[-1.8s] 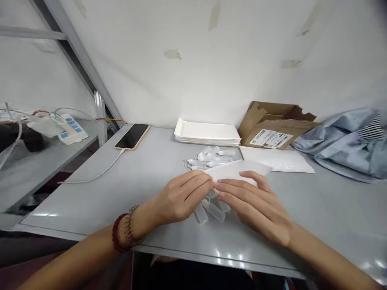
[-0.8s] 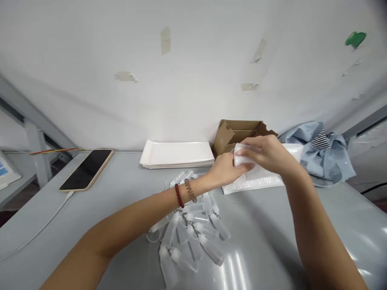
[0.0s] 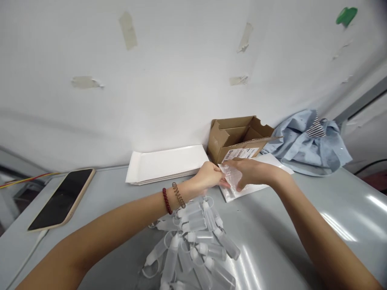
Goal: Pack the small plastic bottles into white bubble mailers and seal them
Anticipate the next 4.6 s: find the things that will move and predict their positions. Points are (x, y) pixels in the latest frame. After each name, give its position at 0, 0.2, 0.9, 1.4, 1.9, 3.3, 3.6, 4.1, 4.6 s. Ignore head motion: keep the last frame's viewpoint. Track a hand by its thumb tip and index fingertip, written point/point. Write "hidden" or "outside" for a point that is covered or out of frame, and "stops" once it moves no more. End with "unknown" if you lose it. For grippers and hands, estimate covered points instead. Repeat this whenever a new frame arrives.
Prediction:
white bubble mailer: (257, 172) (259, 173) (258, 192) stops
white bubble mailer: (167, 163) (167, 163) (169, 162) (172, 170) (204, 223) (223, 189) (221, 191) (213, 217) (215, 202)
small clear plastic bottle: hidden hidden hidden hidden hidden (156, 224) (146, 224) hidden hidden
left hand: (228, 176)/(228, 179) (203, 167)/(205, 167) (110, 193)/(115, 200) (109, 186)/(131, 186) (167, 260)/(170, 254) (135, 233)/(142, 233) (125, 237)/(131, 231) (163, 244)/(175, 245) (136, 281)/(141, 271)
right hand: (240, 188)/(222, 166) (236, 187)/(220, 168) (166, 181)/(162, 158) (184, 174)/(158, 165) (206, 225)/(181, 215) (224, 195)/(214, 178) (223, 198)/(210, 182) (214, 216)/(197, 201) (220, 210)/(205, 192)

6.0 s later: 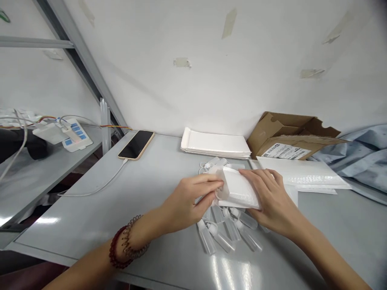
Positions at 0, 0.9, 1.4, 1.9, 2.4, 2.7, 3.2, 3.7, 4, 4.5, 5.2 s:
white bubble mailer: (254, 190) (268, 168) (292, 201) (258, 197) (246, 194) (247, 193) (250, 198) (248, 201) (255, 205) (266, 206) (281, 222)
small clear plastic bottle: (196, 199) (196, 199) (198, 195) (210, 180) (219, 198) hidden hidden hidden hidden hidden hidden
left hand: (217, 193)/(230, 188) (194, 182)/(199, 182) (194, 202)/(190, 202) (204, 182)/(206, 178) (211, 201)/(223, 195) (211, 191)/(213, 193) (211, 199)/(214, 219) (212, 186)/(197, 200) (216, 187)/(214, 199) (227, 216)/(232, 200) (214, 200)/(221, 203)
right hand: (250, 199)/(238, 174) (265, 181)/(272, 154) (282, 226)/(301, 169) (262, 196)/(266, 166) (248, 200)/(241, 175) (244, 201)/(233, 178) (247, 205)/(233, 181) (237, 209)/(223, 185) (227, 210)/(216, 189) (241, 210)/(228, 195) (262, 229)/(239, 217)

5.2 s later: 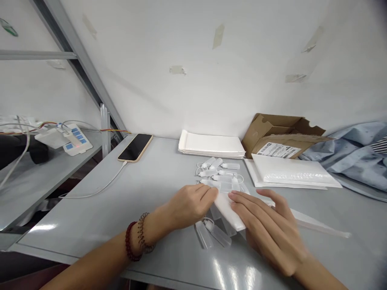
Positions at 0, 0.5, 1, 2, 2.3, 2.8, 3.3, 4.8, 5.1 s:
white bubble mailer: (269, 212) (258, 179) (315, 171) (305, 161) (304, 164) (302, 166) (300, 164) (291, 163) (291, 163)
white bubble mailer: (212, 143) (212, 143) (212, 143) (212, 143) (212, 143) (212, 143) (212, 143) (214, 139) (232, 151)
left hand: (210, 196)/(216, 200) (219, 208)/(216, 224) (215, 193)/(220, 184) (209, 191)/(217, 180) (210, 192)/(218, 180) (211, 194)/(219, 183) (211, 194)/(219, 183) (179, 146)/(183, 160) (190, 161)/(187, 159)
right hand: (251, 219)/(231, 209) (223, 200)/(211, 193) (277, 173)/(254, 162) (291, 163)/(269, 161) (278, 171)/(260, 160) (276, 178)/(267, 160) (270, 176)/(257, 162) (219, 149)/(202, 139) (239, 163)/(220, 151)

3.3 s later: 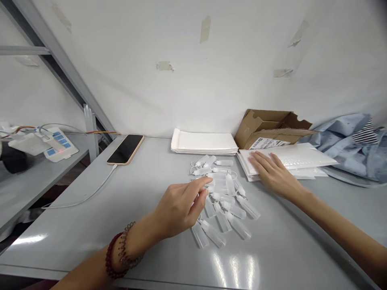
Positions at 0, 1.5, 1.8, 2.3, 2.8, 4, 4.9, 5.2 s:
white bubble mailer: (204, 141) (206, 137) (224, 148) (242, 185) (234, 186) (251, 176) (240, 187) (244, 178)
pair of small clear plastic bottles: (207, 234) (207, 234) (207, 234) (207, 234) (207, 234) (207, 193) (206, 184) hidden
left hand: (204, 194)/(212, 182) (170, 146)/(176, 160) (182, 161)/(180, 158) (207, 201)/(207, 201) (198, 185)/(198, 191) (202, 202)/(202, 203) (203, 186)/(211, 183) (190, 173)/(194, 170)
right hand: (262, 171)/(249, 158) (212, 147)/(195, 137) (232, 160)/(212, 149) (231, 197)/(223, 173) (237, 189)/(223, 171) (254, 182)/(244, 169) (244, 190)/(231, 176) (251, 183)/(241, 168)

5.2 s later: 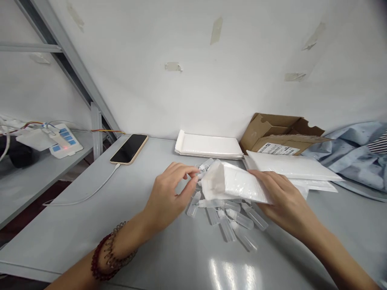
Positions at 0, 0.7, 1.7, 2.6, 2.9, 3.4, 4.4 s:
white bubble mailer: (251, 184) (249, 176) (246, 187) (248, 190) (249, 194) (263, 171) (249, 193)
small clear plastic bottle: (193, 205) (199, 202) (204, 176) hidden hidden hidden hidden
small clear plastic bottle: hidden hidden (221, 241) (221, 241) (221, 241) (221, 247) (214, 190)
left hand: (194, 177)/(199, 174) (201, 207)/(205, 199) (201, 182)/(197, 174) (203, 187)/(206, 189) (206, 196)/(215, 209) (212, 242)/(223, 240) (207, 194)/(221, 187)
right hand: (258, 191)/(248, 174) (256, 187)/(250, 169) (253, 196)/(241, 177) (252, 196)/(240, 179) (253, 201)/(238, 180) (269, 182)/(271, 161) (251, 198)/(240, 180)

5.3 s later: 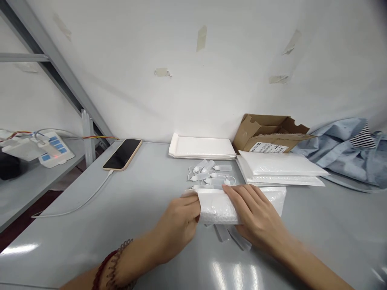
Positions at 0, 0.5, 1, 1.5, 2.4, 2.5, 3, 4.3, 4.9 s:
white bubble mailer: (239, 204) (238, 199) (238, 209) (254, 212) (255, 204) (250, 199) (250, 196) (276, 197) (285, 211)
left hand: (195, 206)/(200, 228) (204, 195)/(201, 207) (207, 196)/(198, 223) (208, 213)/(221, 202) (197, 201)/(208, 204) (194, 194)/(204, 197) (197, 191)/(204, 192) (208, 200)/(211, 211) (221, 220)/(228, 220)
right hand: (244, 208)/(223, 188) (246, 203)/(236, 178) (226, 218)/(208, 199) (238, 226)/(221, 210) (234, 211)/(237, 199) (238, 200)/(240, 192) (236, 200)/(232, 189) (231, 213)/(239, 193) (218, 230)/(204, 209)

